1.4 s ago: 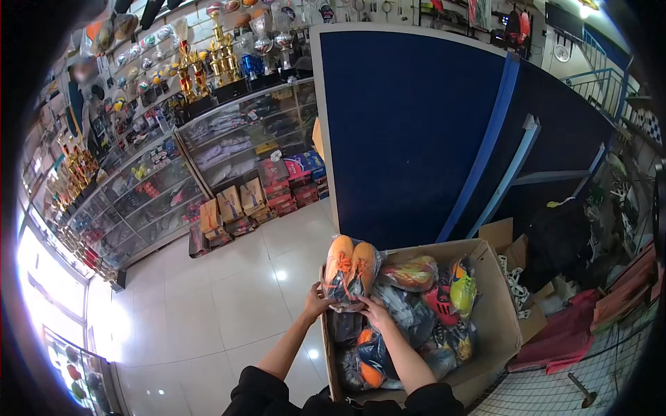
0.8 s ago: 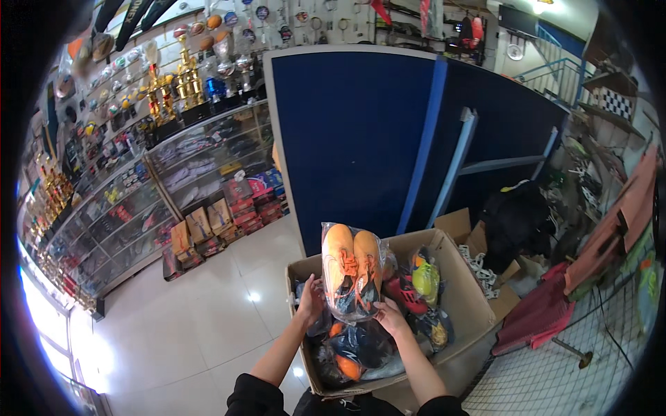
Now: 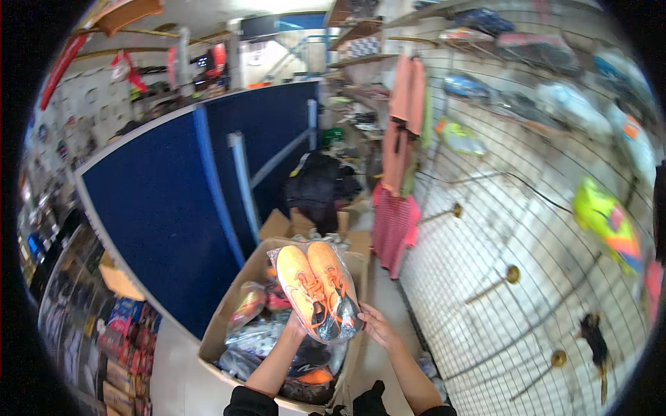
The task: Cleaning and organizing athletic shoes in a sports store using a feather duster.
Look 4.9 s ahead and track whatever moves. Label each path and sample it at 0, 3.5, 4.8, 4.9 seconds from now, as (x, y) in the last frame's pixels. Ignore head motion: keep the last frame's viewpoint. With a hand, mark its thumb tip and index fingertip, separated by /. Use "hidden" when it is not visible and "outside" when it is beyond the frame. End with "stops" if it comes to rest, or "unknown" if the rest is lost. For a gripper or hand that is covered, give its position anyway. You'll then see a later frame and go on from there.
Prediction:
bagged pair of orange shoes: (316, 290) (503, 384) (521, 363) (520, 365)
black feather duster: (595, 345) (543, 372) (501, 390) (507, 388)
left hand: (309, 293)/(319, 289) (504, 358)/(510, 361) (517, 357)/(526, 356) (510, 355)/(518, 357)
right hand: (359, 314)/(353, 303) outside outside outside

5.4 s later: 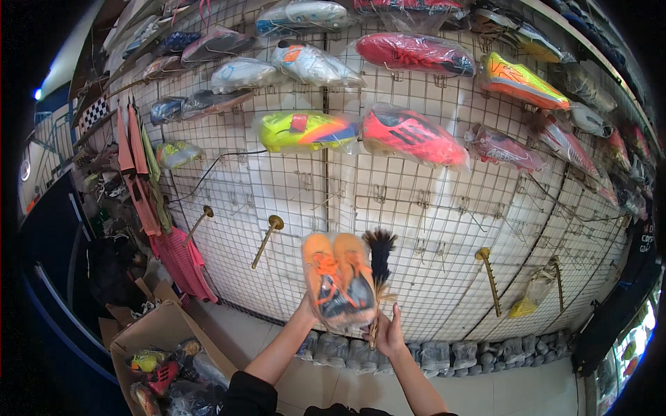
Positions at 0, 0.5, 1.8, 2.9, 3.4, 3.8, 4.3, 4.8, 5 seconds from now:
bagged pair of orange shoes: (339, 279) (375, 284) hidden (351, 297) (334, 270) hidden hidden hidden hidden
black feather duster: (379, 265) (421, 250) (359, 252) (344, 283) (356, 310) (396, 287) (360, 309) (411, 211) (391, 200)
left hand: (325, 271)/(342, 271) (326, 281)/(336, 283) unknown
right hand: (394, 306)/(371, 310) (391, 316)/(390, 300) (388, 295)/(396, 296) (385, 315)/(391, 315) (396, 339)/(396, 335) (398, 336)/(395, 343) (401, 331)/(404, 330) (438, 250)/(441, 243) (425, 228)/(428, 220)

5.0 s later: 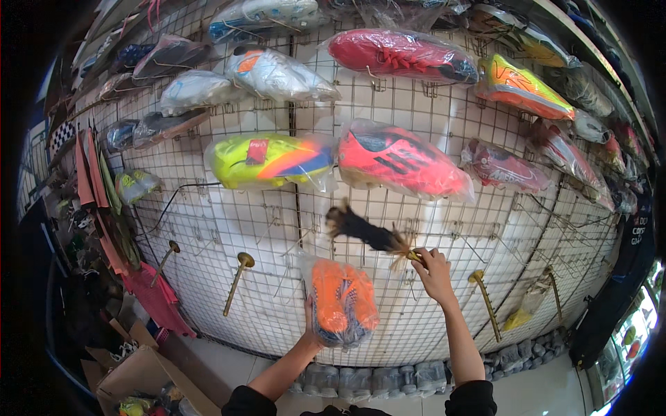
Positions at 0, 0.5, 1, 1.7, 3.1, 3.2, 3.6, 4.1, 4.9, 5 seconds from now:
bagged pair of orange shoes: hidden hidden (325, 329) (308, 337) (161, 191) (161, 185) (166, 176) (172, 186) stops
right hand: (415, 263)/(416, 254) (406, 258)/(409, 250) (369, 316)/(373, 300) (334, 334)/(319, 325) (193, 234)/(199, 201) (191, 223)/(198, 193) (187, 212)/(197, 189) (191, 223)/(201, 198) (192, 251)/(195, 224) (193, 257)/(194, 230)

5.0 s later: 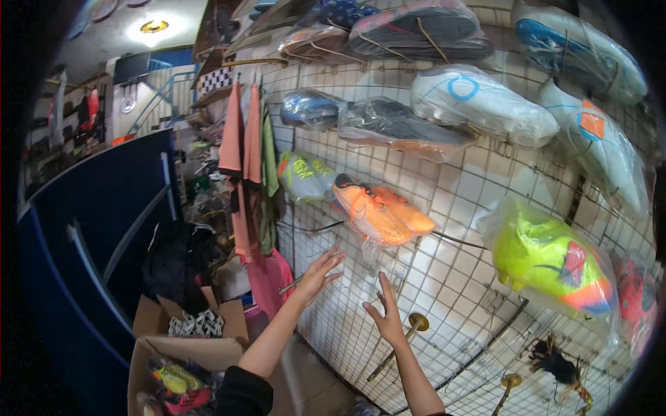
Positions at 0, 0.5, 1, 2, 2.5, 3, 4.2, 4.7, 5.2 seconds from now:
bagged maroon shoes with lime laces: (149, 405) (149, 405) (149, 405) (149, 415) outside (147, 405) (246, 380) (356, 409) outside
left hand: (335, 258)/(339, 247) (247, 355)/(248, 346) outside outside outside outside (203, 380)/(223, 368) (330, 407)/(345, 403) outside/(444, 415)
right hand: (365, 306)/(383, 275) (301, 367)/(304, 336) outside/(234, 409) outside/(143, 403) outside/(151, 408) (158, 400)/(152, 380) (290, 386)/(277, 380) outside/(382, 415) outside

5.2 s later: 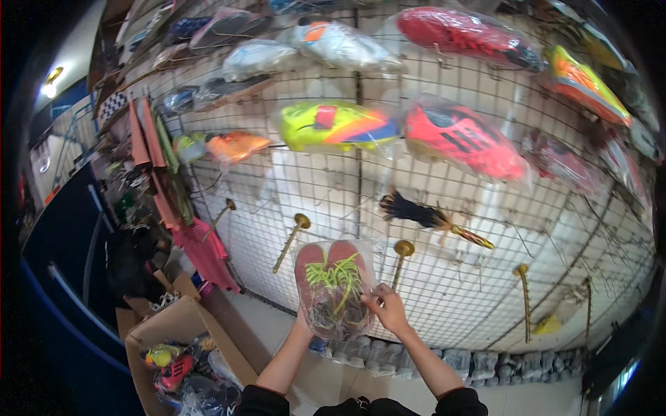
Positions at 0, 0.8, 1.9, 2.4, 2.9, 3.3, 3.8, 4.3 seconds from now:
black feather duster: (429, 216) (394, 251) (496, 299) (496, 338) (455, 345) (461, 336) (466, 338) (488, 344)
bagged maroon shoes with lime laces: (334, 288) (357, 303) (461, 353) (463, 348) (462, 331) (451, 325) (454, 323) (475, 331)
left hand: (319, 287)/(331, 279) (323, 284)/(350, 286) (436, 330)/(452, 328) (438, 324)/(463, 323) (451, 313)/(466, 311) (425, 310)/(442, 311) (425, 312)/(443, 312) (448, 322)/(469, 320)
right hand: (363, 299)/(371, 300) (436, 293)/(443, 280) (510, 350)/(511, 343) (510, 387)/(515, 377) (504, 382)/(506, 371) (484, 385)/(488, 377) (481, 390)/(486, 382) (482, 376)/(469, 381)

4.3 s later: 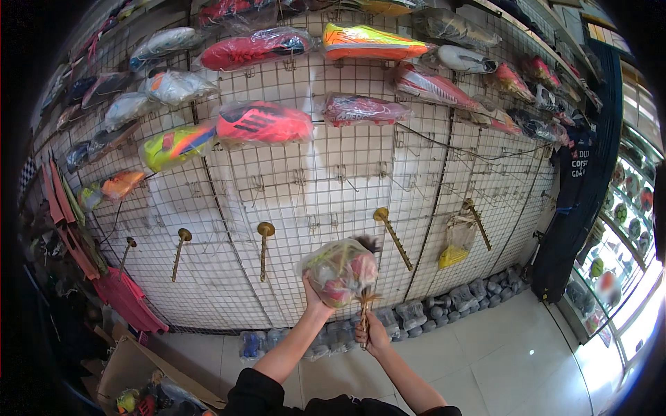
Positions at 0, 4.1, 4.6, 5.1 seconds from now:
black feather duster: (367, 283) (314, 184) stops
right hand: (370, 309)/(362, 318) (348, 186)/(349, 181) (353, 177)/(358, 167) (360, 250)/(362, 256)

